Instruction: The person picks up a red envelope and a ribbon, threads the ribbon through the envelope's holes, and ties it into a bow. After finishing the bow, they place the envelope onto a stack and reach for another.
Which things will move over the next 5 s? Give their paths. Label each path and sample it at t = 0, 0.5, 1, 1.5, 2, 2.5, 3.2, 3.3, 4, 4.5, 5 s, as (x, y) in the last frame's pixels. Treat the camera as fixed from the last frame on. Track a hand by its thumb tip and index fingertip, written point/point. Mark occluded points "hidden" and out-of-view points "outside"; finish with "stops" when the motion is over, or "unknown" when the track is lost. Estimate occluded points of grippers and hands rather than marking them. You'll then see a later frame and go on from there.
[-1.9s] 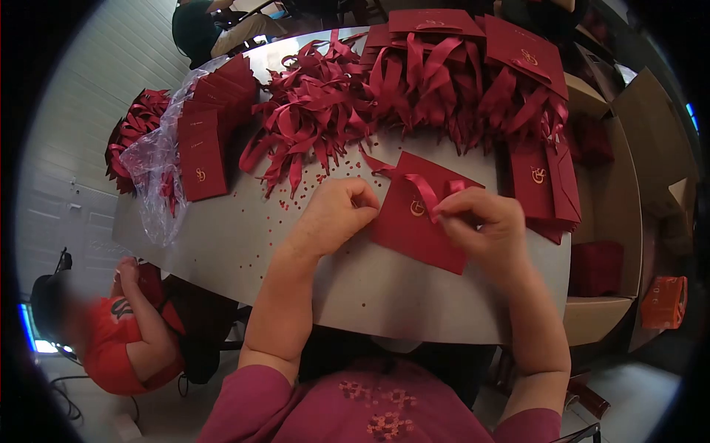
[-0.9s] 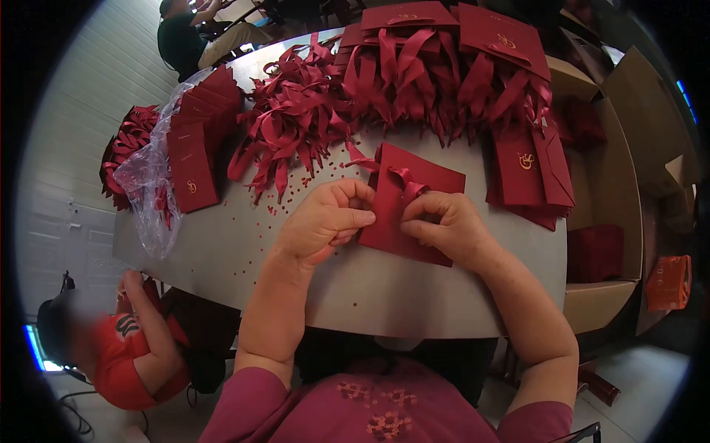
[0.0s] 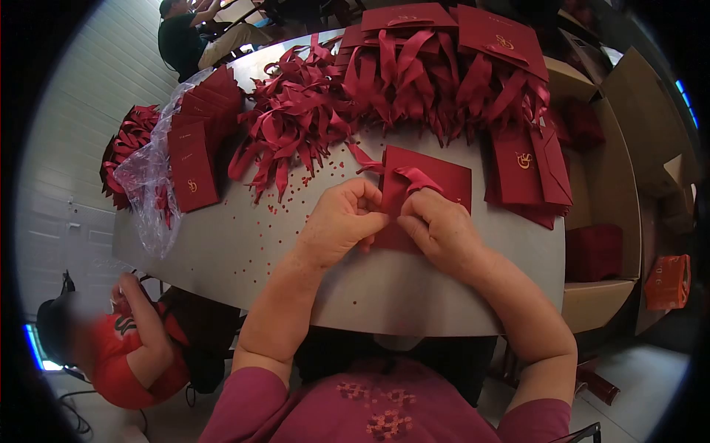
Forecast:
red satin ribbon: (417, 181) (427, 179) (429, 180) (434, 178) (430, 174) (432, 166) (453, 160) (454, 159) (439, 163) (429, 168) (431, 163)
left hand: (386, 217)/(383, 207) (396, 221)/(394, 208) (396, 219)/(393, 206) (398, 220)/(399, 202) (395, 223)/(400, 208) (394, 221)/(401, 220) (392, 230)/(390, 226) (391, 228)/(388, 223) (386, 228)/(387, 228) (368, 230)/(367, 229) (369, 231)/(362, 229)
right hand: (402, 222)/(410, 218) (408, 212)/(417, 211) (410, 222)/(419, 226) (412, 214)/(422, 219) (410, 214)/(417, 215) (446, 175)/(454, 163) (468, 178)/(470, 147) (475, 172)/(475, 146) (440, 170)/(446, 156) (433, 183)/(433, 158) (440, 170)/(437, 150)

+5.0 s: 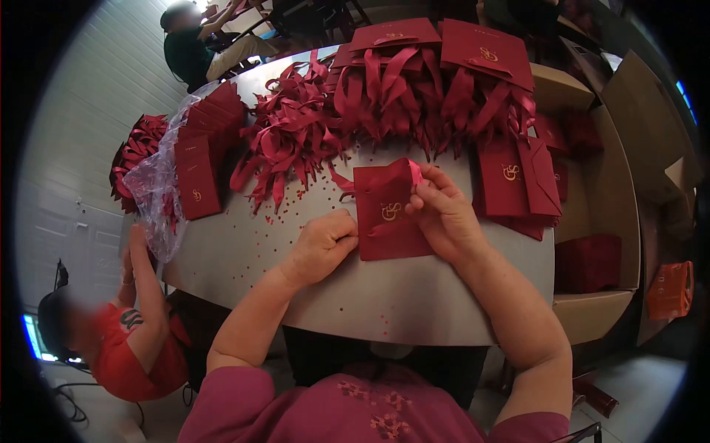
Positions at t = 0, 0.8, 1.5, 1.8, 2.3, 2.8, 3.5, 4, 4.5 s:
red paper envelope with gold logo: (401, 212) (387, 221) (389, 220) (389, 219) (387, 222) (383, 227) (379, 229) (383, 233) (382, 237)
red satin ribbon: (413, 177) (393, 192) (380, 200) (381, 206) (378, 215) (375, 227) (373, 234) (359, 255) (357, 255)
left hand: (355, 242)/(348, 240) (356, 253)/(360, 246) (313, 245)/(313, 215) (341, 249)/(342, 206) (343, 240)/(340, 234) (331, 244)/(327, 240) (331, 251)/(326, 248) (300, 266)/(295, 264) (282, 253)/(280, 252)
right hand: (420, 185)/(420, 165) (400, 200)/(400, 169) (395, 208)/(388, 181) (390, 219)/(380, 184) (391, 221)/(378, 192) (394, 218)/(382, 186) (391, 227)/(378, 189) (386, 222)/(372, 197) (391, 210)/(377, 195)

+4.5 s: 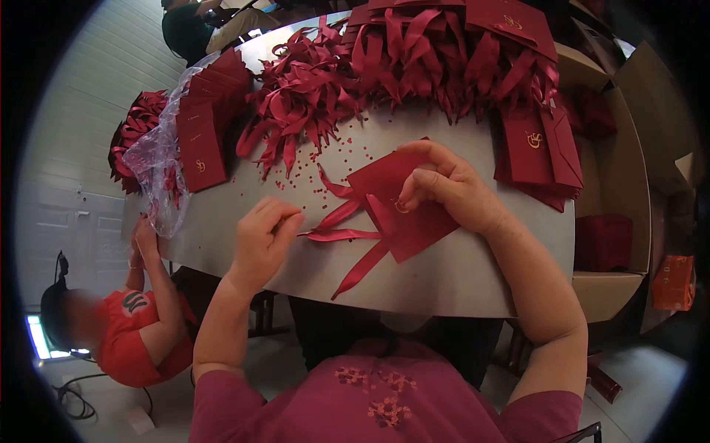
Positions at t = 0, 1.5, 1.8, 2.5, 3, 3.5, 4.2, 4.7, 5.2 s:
red paper envelope with gold logo: (406, 199) (371, 91) (379, 98) (408, 38) outside outside outside stops
red satin ribbon: (379, 218) (368, 151) (372, 155) (404, 105) (498, 17) hidden hidden hidden hidden
red paper envelope with gold logo: (541, 143) (541, 143) (541, 143) (541, 143) (541, 143) (541, 143) (549, 158) (445, 181) (430, 193)
left hand: (297, 218)/(294, 217) (315, 108)/(320, 91) (322, 111)/(327, 95) (313, 109)/(332, 118) (310, 104)/(332, 120) (395, 145)/(399, 156) (393, 148)/(396, 158) (426, 176)/(368, 114) (425, 233)/(414, 179)
right hand: (417, 170)/(400, 155) (351, 181)/(354, 201) (357, 188)/(363, 210) (437, 91)/(433, 80) (534, 12)/(526, 30) (493, 17)/(497, 10) (555, 158)/(584, 141) (482, 182)/(515, 143) (310, 112)/(307, 105)

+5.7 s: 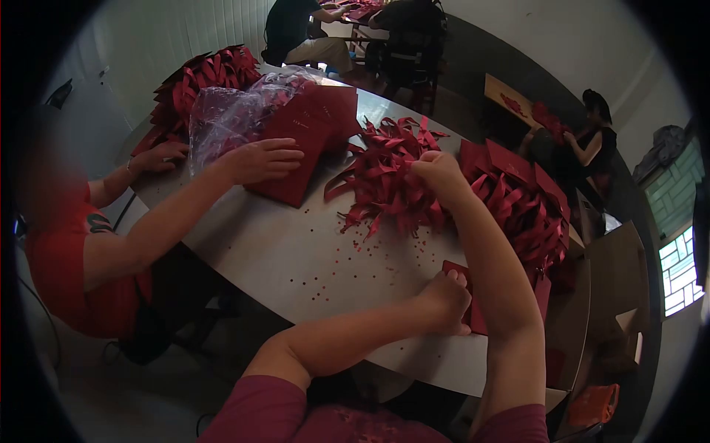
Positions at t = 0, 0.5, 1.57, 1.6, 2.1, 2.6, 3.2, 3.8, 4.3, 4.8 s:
red paper envelope with gold logo: (472, 299) (464, 311) (469, 301) (468, 302) (478, 298) (481, 300) (482, 289) (471, 278) (475, 283) (482, 283)
red satin ribbon: (408, 169) (506, 246) (564, 316) (571, 320) (515, 350) (521, 349) (510, 272) (520, 342) stops
left hand: (464, 328)/(454, 301) (477, 233)/(499, 256) (460, 283)/(439, 276) (458, 290)/(437, 281) (465, 287)/(459, 280) (466, 281)/(468, 284) (461, 268)/(461, 272) (457, 256)/(458, 250) (464, 262)/(464, 258) (472, 261)/(472, 256)
right hand: (413, 174)/(414, 174) (531, 251)/(532, 237) (637, 303)/(636, 291) (648, 314)/(649, 298) (486, 291)/(487, 279) (492, 295)/(495, 282) (506, 294)/(504, 292) (471, 275)/(470, 269) (470, 281)/(471, 277) (475, 282)/(477, 277)

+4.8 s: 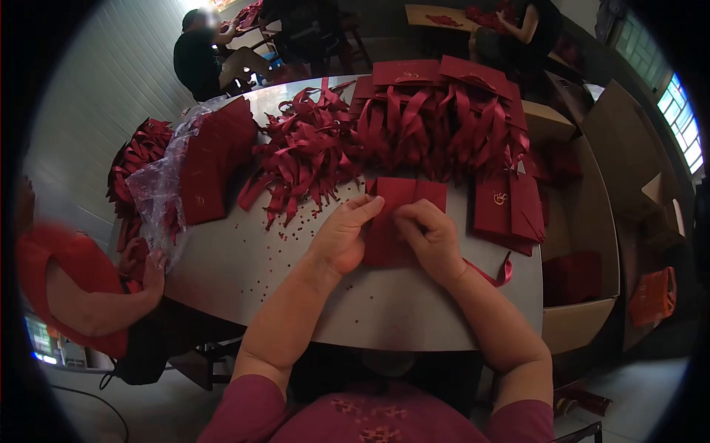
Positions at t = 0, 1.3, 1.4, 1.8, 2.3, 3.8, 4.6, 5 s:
red paper envelope with gold logo: (403, 221) (435, 230) (438, 224) (432, 227) (427, 241) (417, 225) (410, 218) (411, 216)
red satin ribbon: (488, 277) (510, 278) (512, 277) (508, 280) (508, 280) (430, 191) (413, 200) (412, 201)
left hand: (381, 201)/(381, 196) (399, 219)/(403, 210) (397, 215)/(402, 207) (399, 220)/(405, 214) (389, 226)/(390, 219) (375, 227)/(367, 221) (377, 217)/(377, 212) (380, 219)/(379, 212)
right hand: (400, 222)/(397, 216) (420, 220)/(416, 213) (422, 215)/(418, 207) (413, 218)/(415, 214) (405, 233)/(406, 218) (451, 198)/(455, 188) (400, 232)/(405, 228) (401, 234)/(404, 232)

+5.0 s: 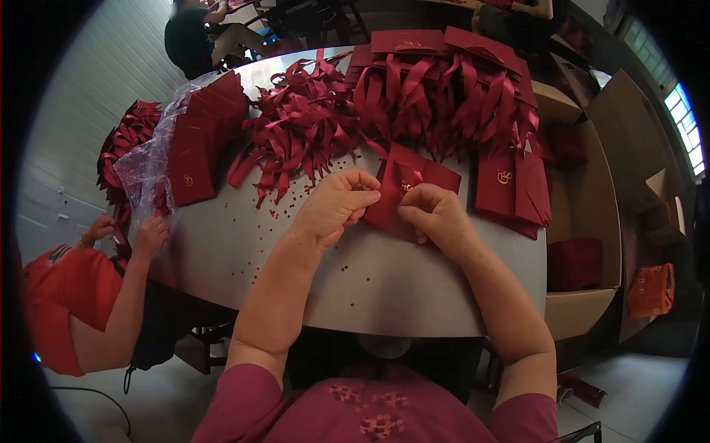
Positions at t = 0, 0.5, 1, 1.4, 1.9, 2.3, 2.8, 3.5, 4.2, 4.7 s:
red paper envelope with gold logo: (412, 193) (411, 195) (416, 194) (410, 197) (426, 194) (428, 195) (432, 204) (428, 208) (423, 200) (416, 202)
red satin ribbon: (413, 176) (411, 177) (415, 175) (407, 177) (416, 175) (418, 174) (427, 183) (432, 184) (441, 176) (406, 181)
left hand: (378, 195)/(377, 187) (382, 201)/(381, 193) (384, 206)/(388, 182) (379, 189)/(377, 193) (389, 205)/(388, 206) (392, 207)/(393, 208) (392, 215)/(403, 215) (382, 221)/(394, 220) (377, 221)/(383, 216) (348, 225)/(342, 220)
right hand: (400, 211)/(403, 209) (397, 213)/(403, 213) (400, 210)/(404, 211) (394, 211)/(396, 211) (407, 214)/(413, 213) (408, 213)/(412, 212) (406, 218)/(406, 212) (441, 178)/(446, 178) (455, 173)/(453, 170) (423, 178)/(419, 174)

